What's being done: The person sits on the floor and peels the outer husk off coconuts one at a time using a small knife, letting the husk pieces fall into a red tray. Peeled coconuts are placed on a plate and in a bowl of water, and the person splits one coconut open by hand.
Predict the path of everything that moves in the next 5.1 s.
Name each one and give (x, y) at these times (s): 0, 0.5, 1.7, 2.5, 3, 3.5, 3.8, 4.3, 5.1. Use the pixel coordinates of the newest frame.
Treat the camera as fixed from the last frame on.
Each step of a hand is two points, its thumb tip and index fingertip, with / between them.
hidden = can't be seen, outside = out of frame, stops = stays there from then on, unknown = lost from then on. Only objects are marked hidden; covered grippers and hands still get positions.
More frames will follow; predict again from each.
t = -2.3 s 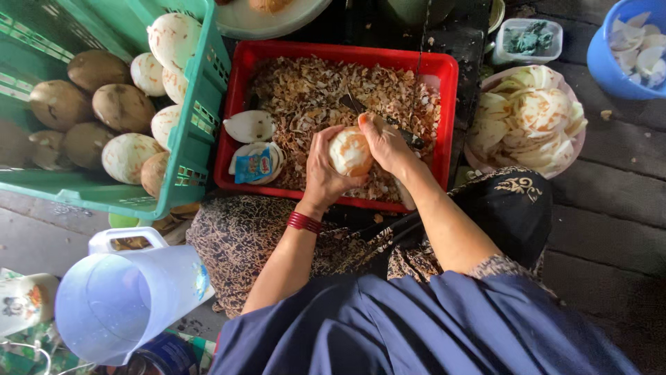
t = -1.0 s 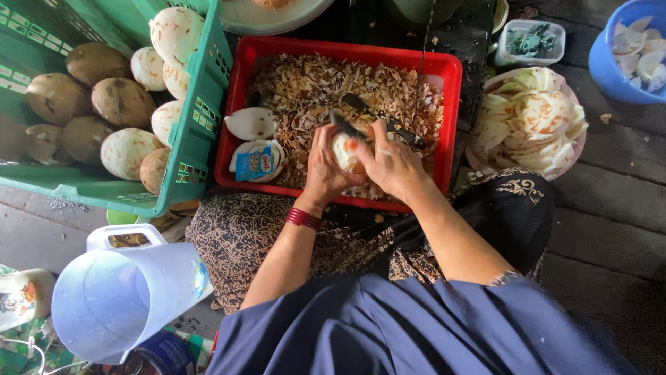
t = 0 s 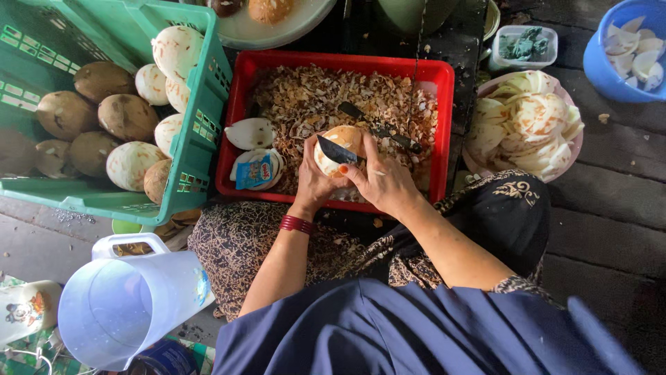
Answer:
wooden-handled knife: (359, 161) (381, 176) (386, 183) (392, 187) (402, 184) (393, 129) (399, 132) (394, 95) (394, 95)
right hand: (343, 167)/(365, 131) (364, 119)/(359, 136) (373, 129)/(362, 141) (373, 130)/(371, 146) (375, 129)/(370, 145) (385, 135)/(398, 124) (405, 138)/(397, 116) (406, 140)/(406, 132) (385, 127)/(388, 136)

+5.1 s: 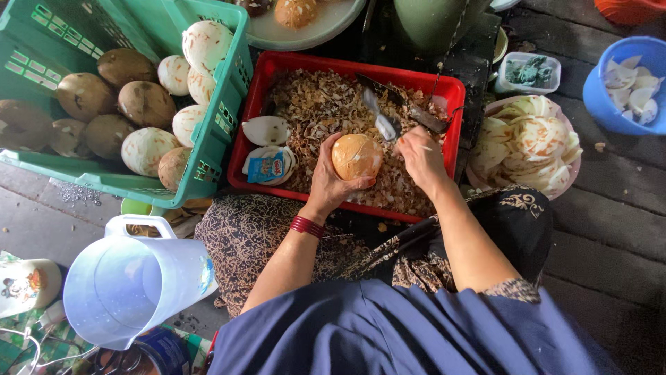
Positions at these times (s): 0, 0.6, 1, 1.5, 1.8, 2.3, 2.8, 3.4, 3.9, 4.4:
small black-handled peeling knife: (387, 130) (393, 125) (367, 138) (346, 156) (342, 153) hidden hidden (381, 134) (379, 133) (340, 161)
left hand: (375, 182)/(340, 133) (374, 182)/(340, 133) (377, 188)/(342, 141) (377, 180)/(354, 140) (361, 171)/(350, 140) (375, 189)/(349, 146) (377, 183)/(352, 142) (378, 190)/(356, 142) (376, 196)/(344, 140) (370, 180)/(349, 143)
right hand: (395, 137)/(397, 146) (388, 136)/(384, 122) (371, 148)/(371, 139) (358, 155)/(357, 150) (362, 150)/(360, 137) (362, 148)/(358, 146) (365, 145)/(364, 141) (385, 139)/(376, 136) (376, 146)/(366, 150) (353, 165)/(355, 153)

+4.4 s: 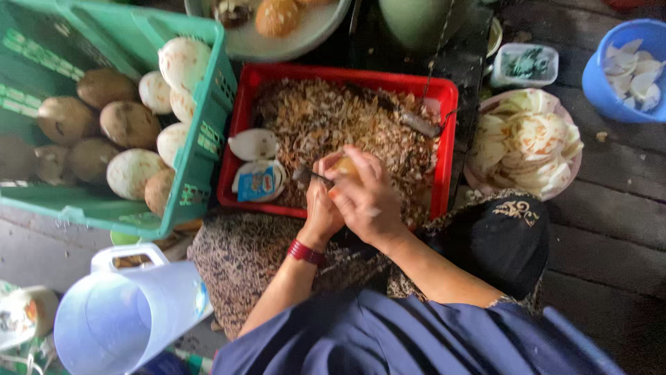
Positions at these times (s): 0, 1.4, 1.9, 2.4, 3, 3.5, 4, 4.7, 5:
small black-handled peeling knife: (327, 181) hidden (363, 147) (365, 142) (361, 140) (385, 146) (364, 144) (363, 141) (375, 136)
left hand: (364, 189)/(340, 153) (371, 199)/(347, 154) (368, 202)/(355, 156) (372, 197)/(351, 153) (369, 197)/(350, 153) (372, 203)/(347, 154) (370, 200)/(348, 150) (368, 199)/(352, 152) (371, 203)/(345, 148)
right hand: (345, 175)/(347, 162) (354, 160)/(355, 163) (371, 156)/(365, 163) (369, 154)/(361, 153) (358, 158)/(350, 162) (383, 146)/(373, 148) (370, 149)/(360, 151) (365, 155)/(353, 155) (376, 153)/(366, 155)

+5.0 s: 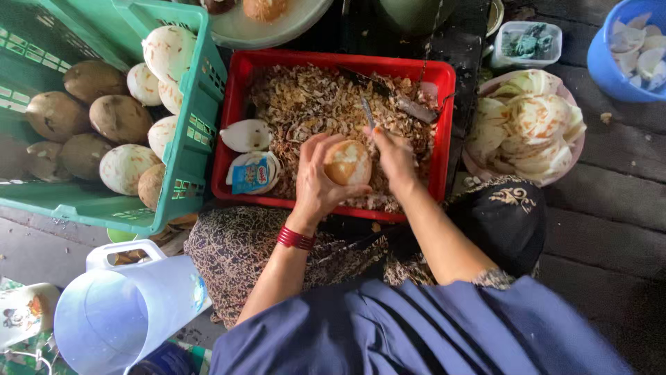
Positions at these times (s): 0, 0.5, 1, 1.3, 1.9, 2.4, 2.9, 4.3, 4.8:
small black-handled peeling knife: (371, 123) (334, 150) (352, 124) (352, 124) (353, 122) (358, 124) (362, 125) (348, 129) (370, 121)
left hand: (367, 191)/(339, 136) (364, 184)/(342, 141) (362, 179)/(343, 135) (363, 186)/(330, 135) (363, 184)/(340, 143) (361, 174)/(344, 139) (357, 187)/(349, 143) (361, 185)/(341, 140) (363, 187)/(343, 139)
right hand: (372, 140)/(363, 142) (349, 152)/(348, 139) (360, 141)/(351, 139) (366, 145)/(367, 143) (351, 143)/(343, 141) (353, 147)/(351, 145) (366, 129)/(357, 130) (347, 140)/(351, 135) (379, 126)/(368, 126)

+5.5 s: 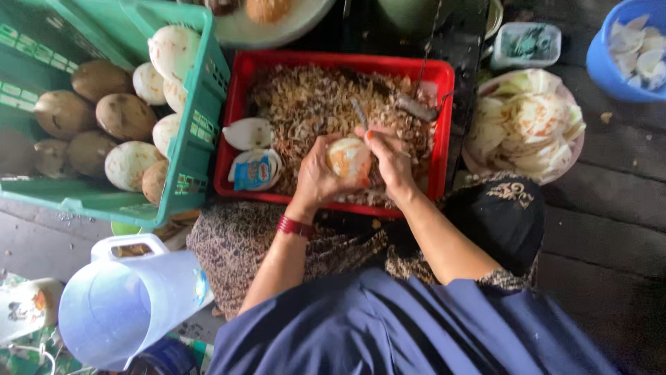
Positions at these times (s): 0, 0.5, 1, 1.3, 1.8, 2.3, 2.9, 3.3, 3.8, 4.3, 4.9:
small black-handled peeling knife: (364, 124) (370, 120) (344, 132) (328, 140) (376, 133) (333, 151) (335, 147) (334, 128) (355, 124) (361, 125) (331, 156)
left hand: (366, 182)/(338, 139) (371, 184)/(337, 135) (369, 180)/(349, 140) (369, 181)/(345, 138) (365, 196)/(338, 135) (366, 181)/(341, 139) (366, 184)/(334, 131) (364, 181)/(336, 134) (366, 187)/(328, 134) (352, 191)/(336, 132) (364, 177)/(334, 134)
right hand: (374, 129)/(364, 124) (374, 137)/(361, 134) (352, 147)/(354, 140) (346, 141)/(349, 132) (383, 140)/(369, 140) (349, 158)/(350, 150) (346, 142)/(345, 126) (347, 135)/(350, 129) (367, 134)/(357, 131) (368, 134)/(360, 133) (342, 150)/(344, 139)

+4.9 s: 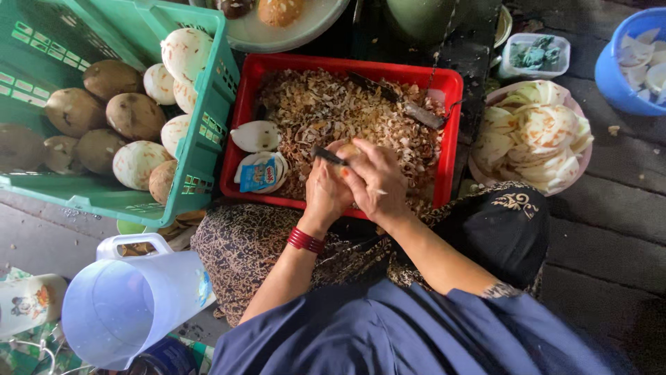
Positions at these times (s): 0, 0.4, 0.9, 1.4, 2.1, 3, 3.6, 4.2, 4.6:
small black-handled peeling knife: (337, 160) (335, 142) (361, 131) (353, 134) (338, 138) (338, 153) (356, 131) (365, 130) (371, 129)
left hand: (370, 182)/(341, 139) (370, 187)/(346, 145) (371, 185)/(349, 142) (369, 182)/(344, 142) (366, 181)/(344, 145) (371, 175)/(347, 137) (368, 183)/(351, 142) (369, 180)/(350, 139) (369, 198)/(332, 144)
right hand: (348, 155)/(350, 144) (355, 154)/(358, 151) (366, 143)/(357, 141) (361, 151)/(356, 151) (351, 148)/(353, 138) (355, 153)/(354, 141) (358, 143)/(350, 146) (362, 158)/(364, 149) (375, 138)/(367, 133)

